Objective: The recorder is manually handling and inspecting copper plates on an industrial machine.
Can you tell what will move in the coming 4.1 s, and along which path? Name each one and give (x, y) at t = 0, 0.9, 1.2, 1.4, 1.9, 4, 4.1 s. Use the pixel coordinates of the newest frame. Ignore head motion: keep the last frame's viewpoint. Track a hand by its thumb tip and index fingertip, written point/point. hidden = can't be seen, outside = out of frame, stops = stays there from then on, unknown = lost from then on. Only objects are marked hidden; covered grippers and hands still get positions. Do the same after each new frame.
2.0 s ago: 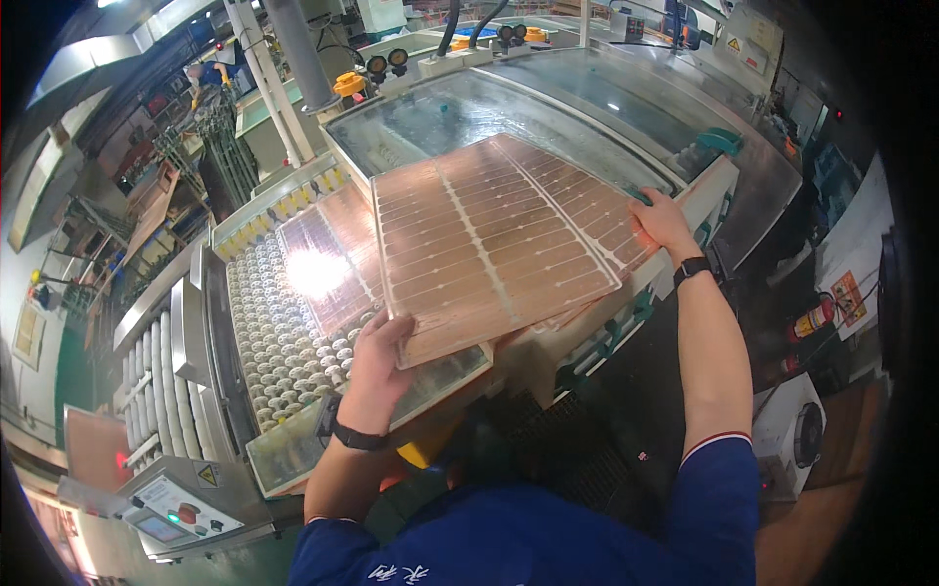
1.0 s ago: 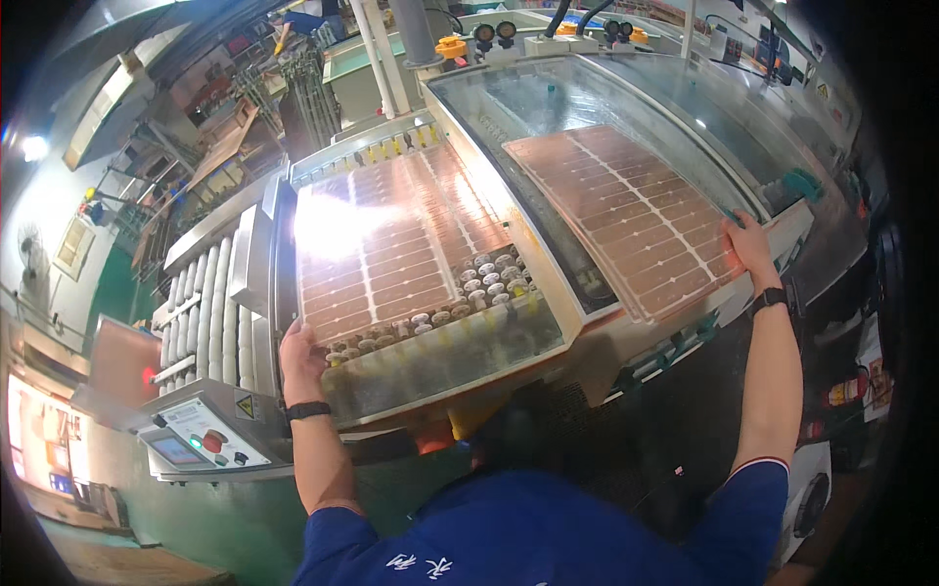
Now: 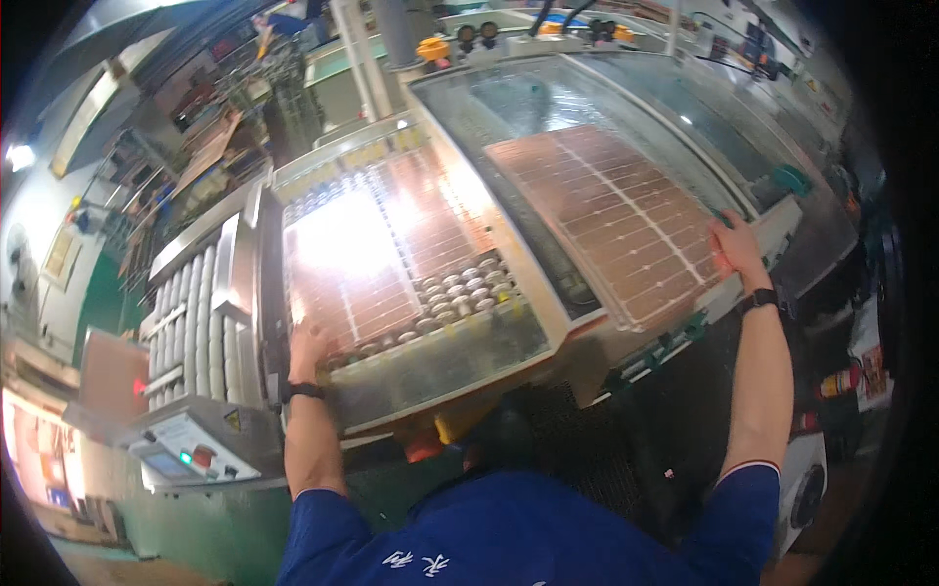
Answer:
copper plate with line pattern: (349, 267) (441, 233) stops
copper plate with line pattern: (616, 217) (616, 217) (597, 212) (596, 213) (560, 221) (548, 214) (547, 214)
left hand: (320, 334)/(313, 330) (574, 283)/(582, 268) (540, 275)/(548, 269) (540, 276)/(543, 269) (480, 301)/(490, 278) (467, 310)/(439, 298) (466, 312)/(438, 300)
right hand: (709, 222)/(715, 215) (687, 222)/(689, 207) (693, 223)/(693, 207) (694, 223)/(694, 206) (679, 222)/(693, 206) stops

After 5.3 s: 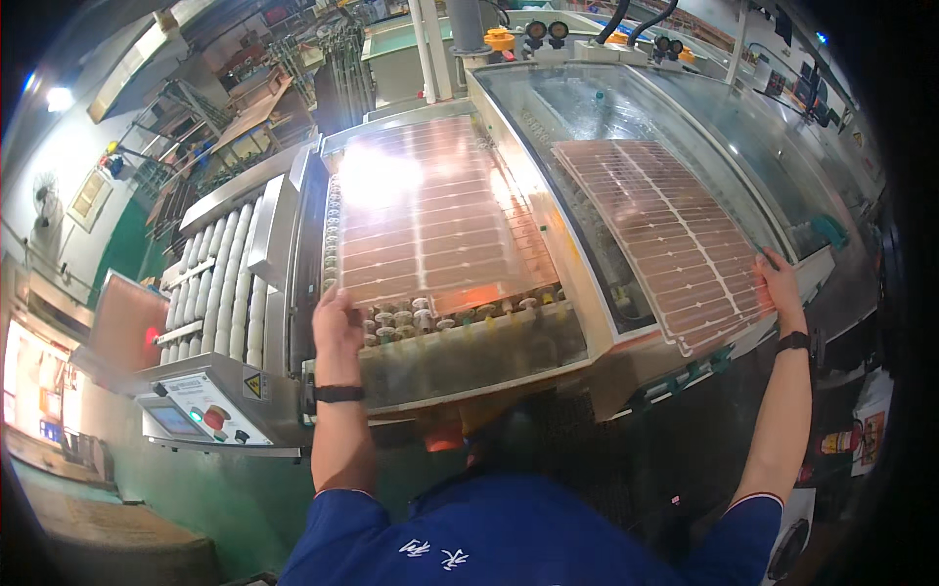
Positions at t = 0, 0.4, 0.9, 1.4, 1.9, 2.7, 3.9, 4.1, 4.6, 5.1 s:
copper plate with line pattern: (418, 217) (378, 248) (376, 232) (371, 229) (417, 228) stops
copper plate with line pattern: (672, 234) (672, 234) (672, 234) (672, 234) (672, 234) (608, 234) (649, 248) (648, 239) (644, 225) (644, 225)
copper plate with line pattern: hidden hidden hidden hidden hidden (715, 261) (736, 242) (729, 230) (708, 210) (708, 210)
left hand: (342, 291)/(346, 280) (311, 295)/(303, 289) (397, 290)/(369, 284) (393, 282)/(365, 272) (631, 328)/(650, 287) (533, 308)/(522, 273) (595, 314)/(601, 298) (577, 307)/(579, 301) (484, 341)/(485, 329) (484, 361)/(474, 343)
right hand: (757, 252)/(758, 245) (755, 250)/(757, 242) (755, 253)/(758, 248) (756, 256)/(758, 251) (751, 250)/(752, 248) (750, 257)/(753, 247) (778, 280)/(774, 290) (779, 259)/(786, 262) (745, 240)/(753, 249) (746, 236)/(754, 237)

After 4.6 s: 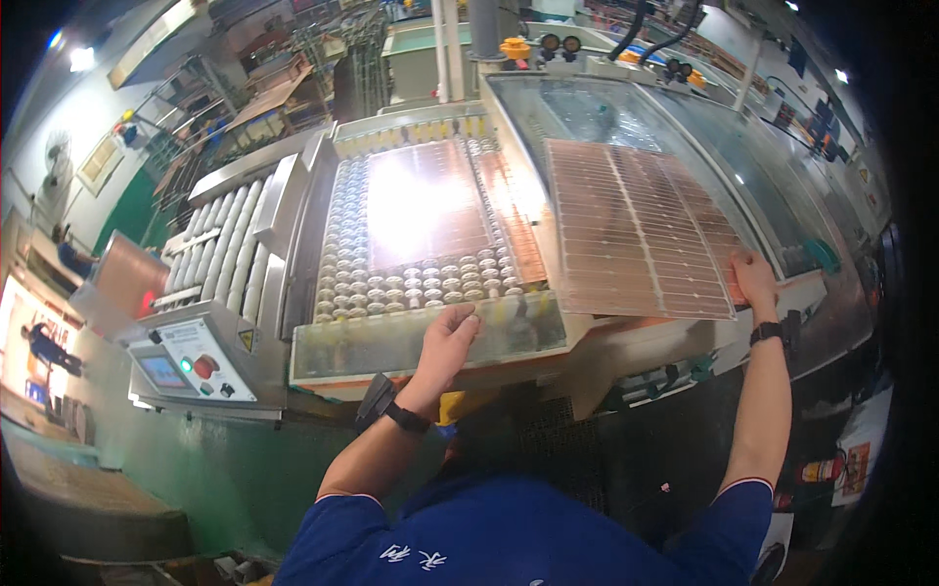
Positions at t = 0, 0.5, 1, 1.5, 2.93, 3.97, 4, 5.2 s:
copper plate with line pattern: (637, 229) (637, 229) (637, 229) (637, 229) (625, 231) (376, 231) (360, 232) (412, 225)
copper plate with line pattern: (701, 227) (701, 227) hidden hidden (704, 233) (674, 231) (667, 221) (627, 221)
left hand: (473, 319)/(476, 309) (471, 339)/(464, 321) (478, 337)/(472, 319) (486, 339)/(482, 322) (535, 276)/(541, 271) (305, 287)/(308, 287) (302, 287)/(304, 289) (546, 256)/(556, 256)
right hand: (735, 254)/(743, 264) (738, 253)/(747, 256) (744, 252)/(745, 258) (755, 260)/(756, 261) (737, 258)/(750, 262) (736, 253)/(745, 260) (733, 250)/(743, 258) (684, 270)/(698, 285)

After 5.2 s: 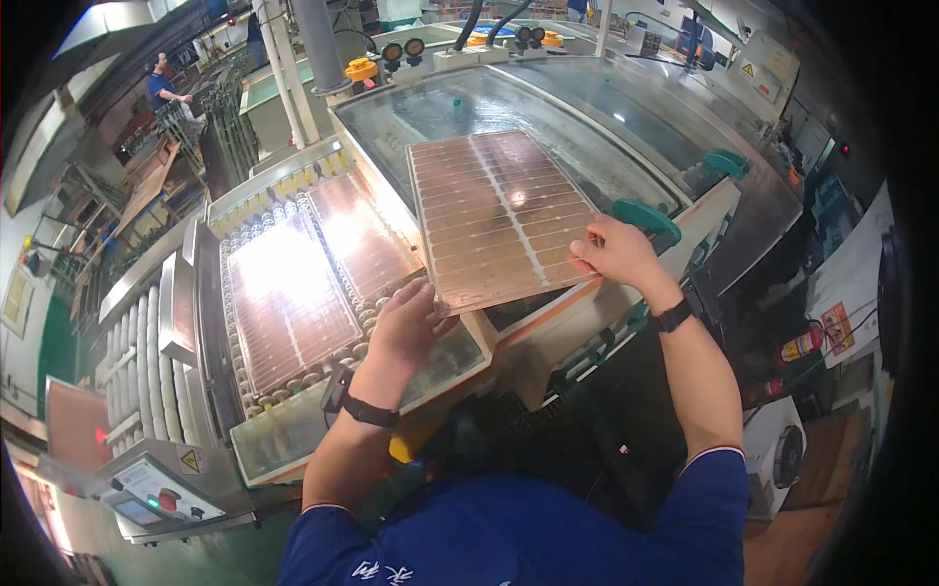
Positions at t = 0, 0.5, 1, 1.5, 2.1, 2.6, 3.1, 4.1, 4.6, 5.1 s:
copper plate with line pattern: (503, 217) (462, 241) (468, 257) (455, 241) (459, 215) (473, 211) (473, 198) (490, 197) (526, 229) (470, 227)
left hand: (430, 286)/(441, 280) (390, 329)/(396, 318) (394, 336)/(402, 329) (383, 332)/(385, 335) (418, 301)/(406, 276) (643, 207)/(619, 196) (641, 196)/(620, 187) (653, 204)/(629, 195) (652, 209)/(628, 196) unknown
right hand: (581, 242)/(602, 250) (620, 213)/(631, 215) (614, 215)/(622, 222) (614, 214)/(620, 220) (621, 219)/(624, 224) (631, 278)/(634, 285) outside outside outside (670, 408)/(675, 414)

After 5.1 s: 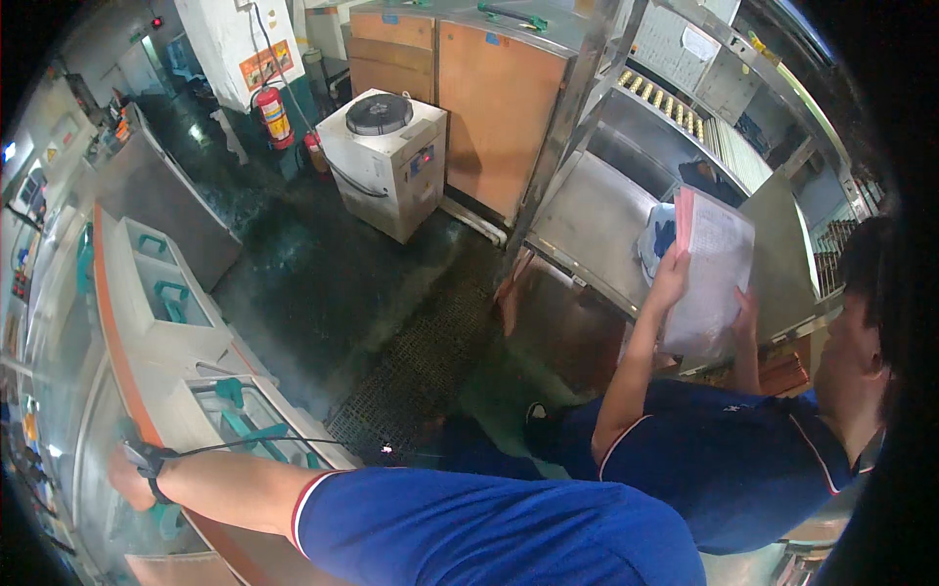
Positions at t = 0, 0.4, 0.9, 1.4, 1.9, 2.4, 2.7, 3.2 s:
right hand: (291, 391)/(298, 377) (147, 497)/(150, 487) (127, 464)/(131, 449) (124, 459)/(126, 443) (125, 459)/(128, 443) (125, 452)/(126, 437) (124, 451)/(126, 436) (149, 506)/(140, 493)

